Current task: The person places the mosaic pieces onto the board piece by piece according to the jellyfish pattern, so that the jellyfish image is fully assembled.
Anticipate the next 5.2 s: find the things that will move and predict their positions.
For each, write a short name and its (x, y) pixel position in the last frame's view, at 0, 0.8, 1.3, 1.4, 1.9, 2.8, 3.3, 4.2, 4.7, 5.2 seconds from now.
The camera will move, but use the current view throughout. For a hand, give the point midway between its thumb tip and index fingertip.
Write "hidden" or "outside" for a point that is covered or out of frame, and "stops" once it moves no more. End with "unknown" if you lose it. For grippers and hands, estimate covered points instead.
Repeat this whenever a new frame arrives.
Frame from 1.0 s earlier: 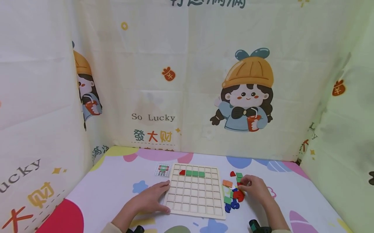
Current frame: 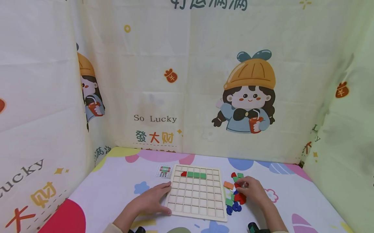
red quarter-circle tile: (237, 185) (236, 183) (226, 181) (224, 181) (217, 178) (209, 177) stops
right hand: (237, 189) (235, 187) (225, 185) (223, 184) (216, 182) (209, 180) (208, 179) (220, 180) (229, 186) (228, 188)

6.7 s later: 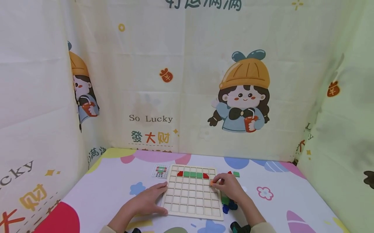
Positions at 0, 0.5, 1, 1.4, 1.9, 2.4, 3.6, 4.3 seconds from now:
right hand: (213, 187) (207, 185) (205, 184) (212, 182) (225, 186) (227, 189) (228, 187) (226, 189)

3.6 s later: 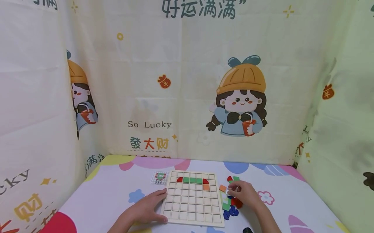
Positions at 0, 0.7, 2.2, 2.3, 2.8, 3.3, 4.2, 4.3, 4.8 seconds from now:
round white eye tile: (228, 192) (227, 191) (210, 188) (208, 187) (200, 187) stops
right hand: (228, 192) (226, 194) (209, 191) (207, 190) (199, 190) (198, 190) (198, 190) (198, 190) (205, 188)

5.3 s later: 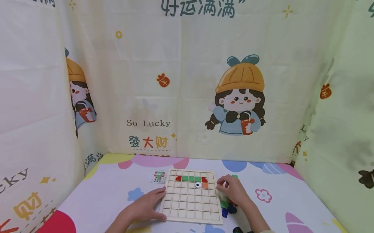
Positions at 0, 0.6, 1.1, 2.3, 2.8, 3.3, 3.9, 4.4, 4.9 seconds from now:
right hand: (217, 188) (237, 190) (243, 195) (242, 197) (244, 194) (243, 197) stops

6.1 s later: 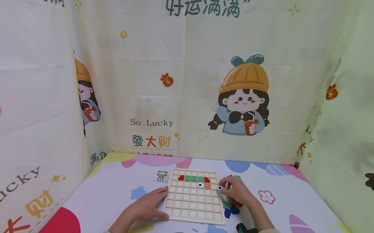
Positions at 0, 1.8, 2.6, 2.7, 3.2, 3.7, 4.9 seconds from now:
round white eye tile: (220, 188) (187, 184) stops
orange square tile: (223, 184) (223, 184) (222, 184) (222, 184) (222, 184) (220, 180) (188, 182)

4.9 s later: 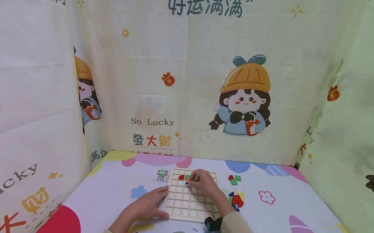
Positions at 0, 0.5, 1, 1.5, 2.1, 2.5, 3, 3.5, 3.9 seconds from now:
orange square tile: (189, 181) (181, 183) stops
right hand: (188, 184) (180, 186) (179, 186) (183, 182) (201, 182) (219, 187) (238, 193) (233, 202) (231, 202)

